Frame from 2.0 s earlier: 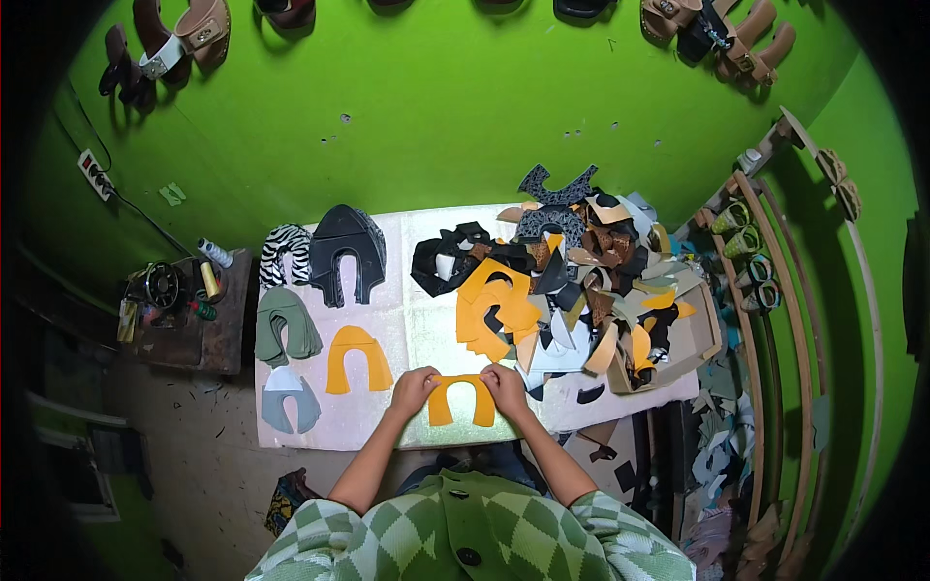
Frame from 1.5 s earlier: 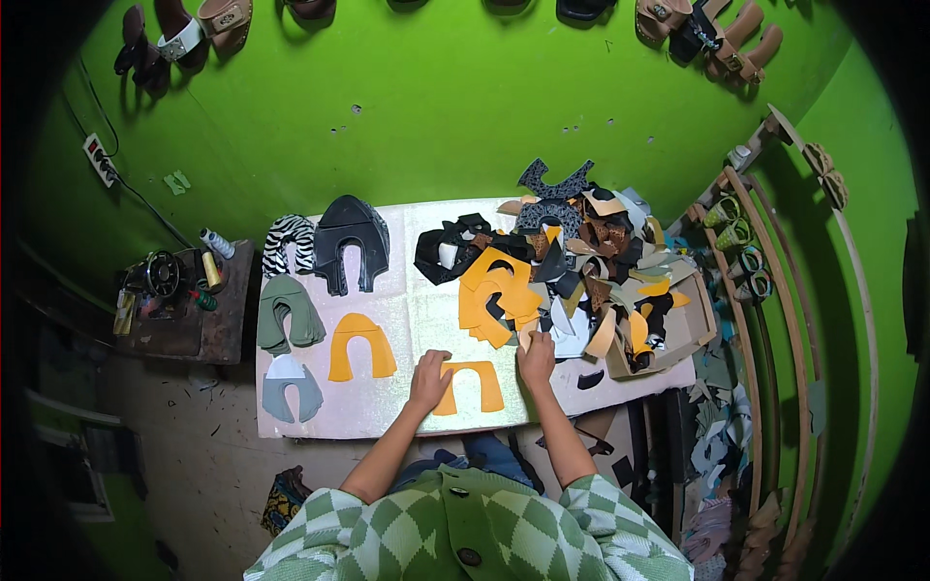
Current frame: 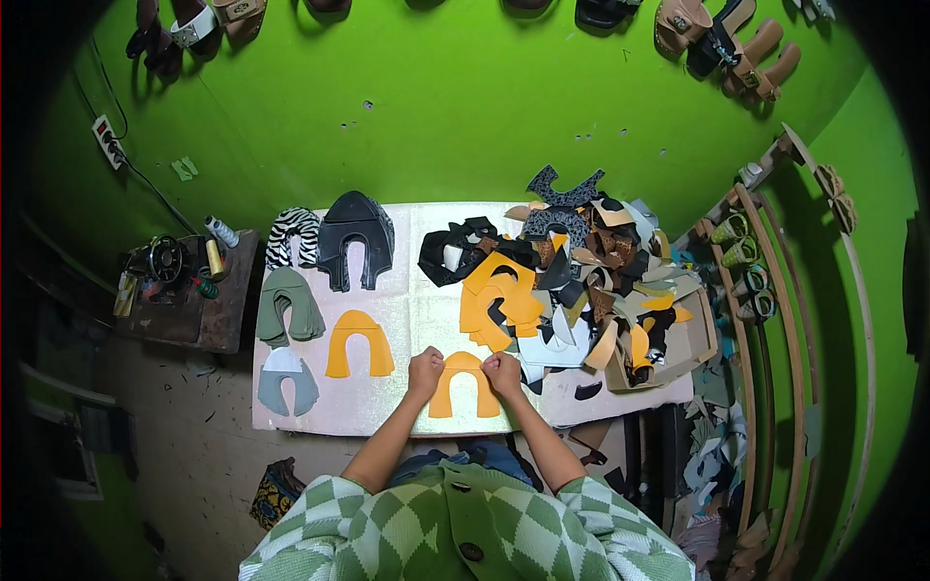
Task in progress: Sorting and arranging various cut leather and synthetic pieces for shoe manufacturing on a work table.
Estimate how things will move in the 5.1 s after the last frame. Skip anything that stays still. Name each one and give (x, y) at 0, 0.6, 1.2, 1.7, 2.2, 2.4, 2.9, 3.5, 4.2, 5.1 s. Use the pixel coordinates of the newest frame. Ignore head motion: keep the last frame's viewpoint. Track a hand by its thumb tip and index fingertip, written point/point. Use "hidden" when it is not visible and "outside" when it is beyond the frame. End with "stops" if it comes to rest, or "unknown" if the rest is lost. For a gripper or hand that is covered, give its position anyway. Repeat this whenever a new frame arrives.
yellow U-shaped leather piece: (464, 369) (460, 371) (463, 371) (461, 373) (406, 355) (373, 342) (363, 331) stops
yellow leather toe cap: (462, 359) (461, 360) (462, 359) (460, 361) (405, 342) (372, 330) (361, 319) stops
yellow U-shaped leather piece: (497, 263) (497, 263) (497, 263) (497, 263) (497, 263) (497, 263) (497, 263) (497, 263) (500, 265) (481, 371)
left hand: (442, 363)/(440, 358) (446, 376)/(448, 370) (443, 388)/(446, 368) (445, 373)/(439, 368) (385, 352)/(383, 346) (356, 340)/(351, 335) (343, 331)/(344, 327) (362, 361)/(358, 337) (410, 326)/(410, 312) (467, 390)/(460, 367)
right hand: (482, 365)/(487, 364) (471, 379)/(464, 367) (495, 381)/(488, 368) (476, 375)/(488, 369) (428, 351)/(427, 354) (395, 337)/(396, 339) (388, 331)/(393, 329) (381, 359)/(373, 333) (518, 299)/(535, 284) (503, 381)/(507, 370)

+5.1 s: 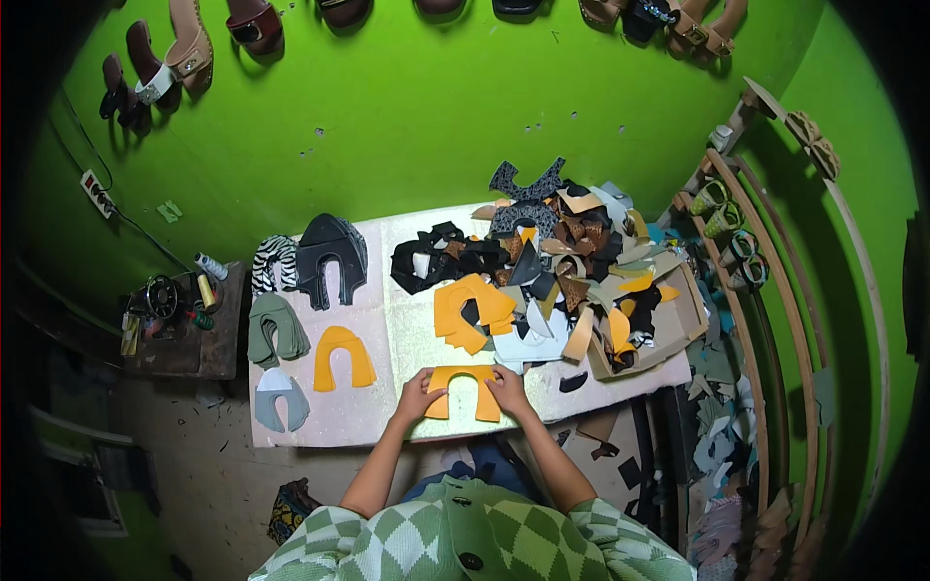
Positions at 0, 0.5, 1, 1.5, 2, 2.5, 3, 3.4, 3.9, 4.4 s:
yellow leather toe cap: (619, 328) (619, 328) (619, 325) (594, 330) (468, 366) (454, 371) stops
left hand: (450, 392)/(442, 370) (452, 416)/(446, 393) (521, 357)/(519, 337) (583, 330)/(579, 321) (457, 374)/(450, 371) (438, 381)/(433, 380) (442, 382)/(435, 382) (443, 383)/(433, 381) (457, 403)/(451, 382) (454, 405)/(450, 382)
right hand: (486, 381)/(489, 369) (489, 410)/(483, 391) (605, 331)/(620, 320) (598, 333)/(595, 326) (486, 370)/(488, 367) (476, 375)/(481, 373) (483, 376)/(487, 373) (484, 376)/(488, 372) (474, 394)/(460, 377) (497, 393)/(482, 377)

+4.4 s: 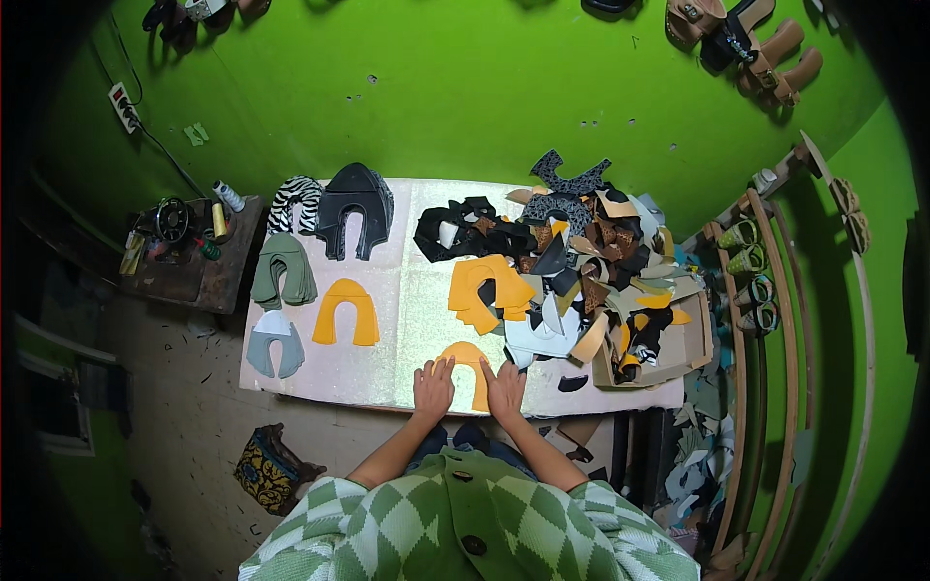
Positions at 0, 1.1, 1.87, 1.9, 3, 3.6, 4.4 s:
yellow U-shaped leather piece: (464, 360) (462, 360) (432, 349) (423, 345) (345, 298) stops
yellow leather toe cap: (462, 349) (461, 348) (433, 338) (425, 335) (347, 287) stops
yellow U-shaped leather piece: (481, 270) (481, 270) (481, 270) (481, 270) (481, 270) (481, 270) (472, 291)
left hand: (451, 381)/(452, 358) (444, 356)/(434, 349) (419, 346)/(414, 344) (410, 342)/(405, 340) (339, 310)/(338, 294) (397, 311)/(391, 292) (440, 311)/(438, 311)
right hand: (495, 377)/(484, 358) (482, 361)/(492, 354) (460, 351)/(467, 346) (451, 347)/(456, 343) (372, 312)/(370, 299) (456, 300)/(467, 284) (488, 318)/(499, 303)

